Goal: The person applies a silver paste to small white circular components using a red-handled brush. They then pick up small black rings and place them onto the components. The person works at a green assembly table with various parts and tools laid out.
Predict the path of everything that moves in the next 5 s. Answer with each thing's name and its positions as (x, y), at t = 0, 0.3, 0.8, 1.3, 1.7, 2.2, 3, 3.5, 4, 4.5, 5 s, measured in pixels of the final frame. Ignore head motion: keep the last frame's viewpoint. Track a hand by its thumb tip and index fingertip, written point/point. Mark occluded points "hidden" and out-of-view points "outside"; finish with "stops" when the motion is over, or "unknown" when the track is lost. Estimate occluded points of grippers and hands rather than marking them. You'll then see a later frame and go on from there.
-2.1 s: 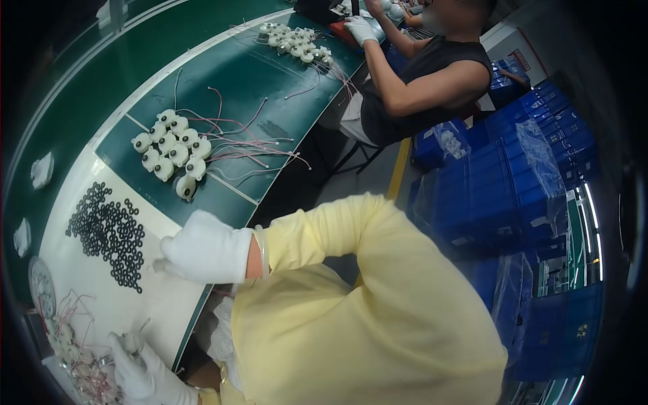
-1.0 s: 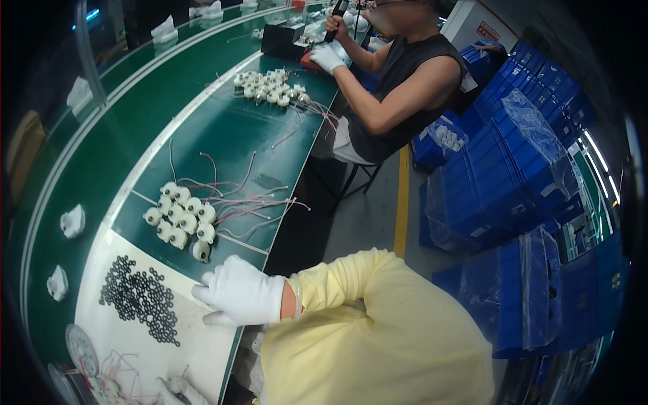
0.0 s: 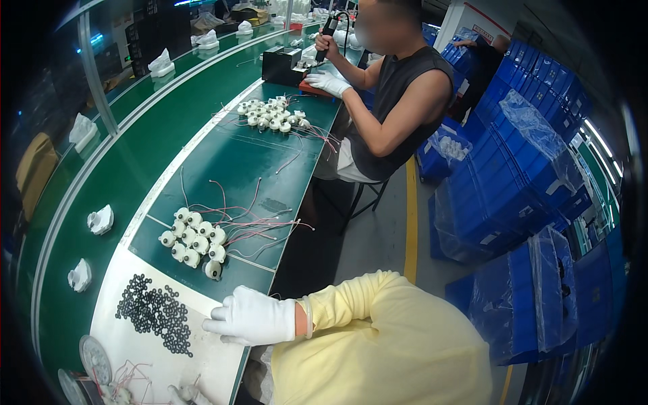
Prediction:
white round wired component: hidden hidden (243, 221) (223, 218) (220, 212) (202, 212) stops
white round wired component: (188, 393) (190, 394) (195, 393) (193, 395) (191, 394) (191, 395) hidden hidden (180, 394) (187, 374) hidden
left hand: (183, 387)/(169, 385) (188, 392)/(170, 389) (198, 392)/(174, 389) (196, 393)/(175, 392) (194, 391)/(175, 390) (194, 394)/(173, 393) outside (165, 403)/(147, 403) (191, 392)/(160, 383) (195, 397)/(167, 383) outside
right hand: (228, 339)/(214, 323) (231, 342)/(214, 329) (247, 225)/(224, 207) (232, 213)/(213, 210) (231, 204)/(227, 204) (228, 272)/(216, 268) (189, 281)/(175, 267) outside (189, 402)/(157, 386) (175, 358)/(164, 379) outside

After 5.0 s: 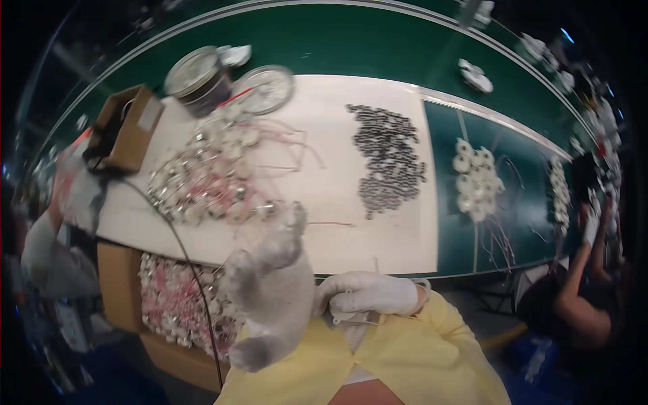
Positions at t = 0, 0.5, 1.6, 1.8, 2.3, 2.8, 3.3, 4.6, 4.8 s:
white round wired component: hidden hidden hidden hidden (385, 233) (417, 241) (471, 251) (395, 234) (396, 236)
left hand: (229, 355)/(217, 261) (183, 300)/(198, 202) (145, 255)/(150, 187) (141, 297)/(182, 275) (390, 310)/(378, 290) (407, 325)/(403, 317) (251, 205)/(245, 197) (298, 227)/(294, 207) (302, 225)/(303, 205)
right hand: (327, 309)/(309, 312) (302, 309)/(297, 296) (274, 312)/(300, 305) (275, 309)/(296, 299) (433, 175)/(343, 180) (450, 218)/(391, 183) (483, 227)/(463, 229) (400, 234)/(392, 222) (399, 239)/(395, 225)

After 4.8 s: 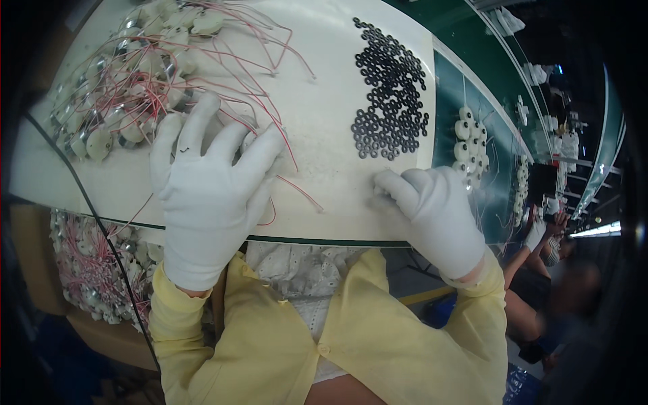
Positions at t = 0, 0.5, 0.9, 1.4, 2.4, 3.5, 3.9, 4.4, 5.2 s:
white round wired component: (383, 195) (409, 202) (482, 203) (478, 144) hidden hidden hidden hidden hidden
left hand: (260, 166)/(268, 136) (254, 164)/(262, 138) (238, 161)/(242, 138) (233, 157)/(239, 137) (278, 174)/(276, 144) stops
right hand: (383, 199)/(385, 183) (422, 206)/(437, 188) (475, 205)/(482, 186) (487, 158)/(485, 138) outside outside outside outside outside

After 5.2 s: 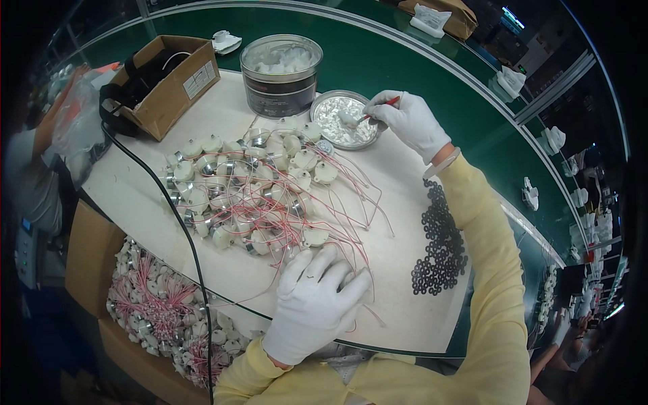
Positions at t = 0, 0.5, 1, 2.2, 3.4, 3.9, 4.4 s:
red-handled brush: (373, 112) (478, 159) (535, 262) (520, 258) (523, 265) (531, 270) (528, 270)
left hand: (356, 296)/(362, 275) (349, 294)/(358, 276) (323, 293)/(333, 273) (317, 294)/(324, 273) (318, 288)/(323, 268) stops
right hand: (370, 109)/(368, 113) (494, 151)/(479, 149) (545, 265)/(537, 258) (529, 263)/(521, 255) (531, 269)/(524, 262) (539, 274)/(532, 266) (535, 273)/(528, 266)

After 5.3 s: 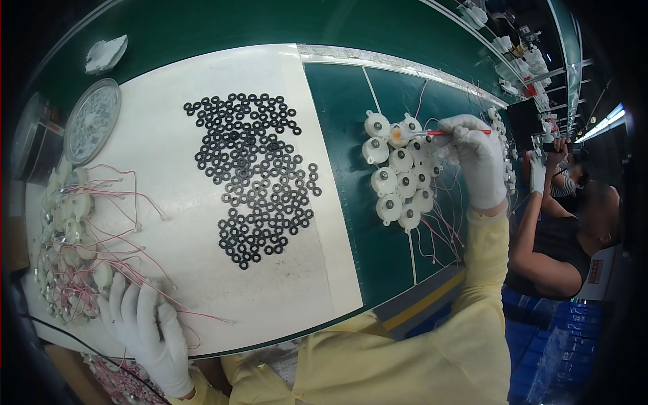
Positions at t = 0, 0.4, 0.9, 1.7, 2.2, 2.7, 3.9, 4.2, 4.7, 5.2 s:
red-handled brush: (438, 133) (420, 137) (445, 147) (441, 155) (443, 145) (451, 150) (466, 152) (443, 161) (423, 156) (428, 158)
left hand: (160, 309)/(147, 284) (160, 308)/(148, 284) (159, 307)/(147, 284) (150, 301)/(141, 282) (147, 299)/(137, 281) (146, 298)/(137, 280) (144, 297)/(136, 279) (146, 295)/(138, 279) (152, 300)/(141, 281) (149, 296)/(140, 283)
right hand: (457, 131)/(438, 123) (437, 132)/(418, 128) (459, 145)/(444, 136) (456, 152)/(442, 146) (456, 143)/(442, 136) (462, 149)/(450, 142) (481, 148)/(464, 144) (459, 140)/(431, 146) (433, 136)/(411, 141) (439, 138)/(417, 139)

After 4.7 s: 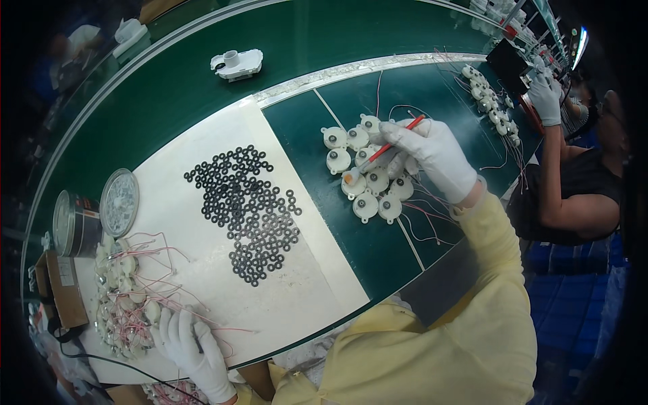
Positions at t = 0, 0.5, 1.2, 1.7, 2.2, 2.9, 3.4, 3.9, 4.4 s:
red-handled brush: (385, 148) (391, 148) (389, 150) (384, 150) (413, 152) (412, 166) (420, 164) (427, 162) (432, 170)
right hand: (383, 127)/(373, 138) (389, 126)/(377, 135) (389, 129)/(379, 137) (383, 127)/(373, 139) (421, 131)/(406, 137) (424, 159)/(404, 157) (434, 159)/(415, 157) (440, 159)/(421, 156) (449, 181)/(432, 171)

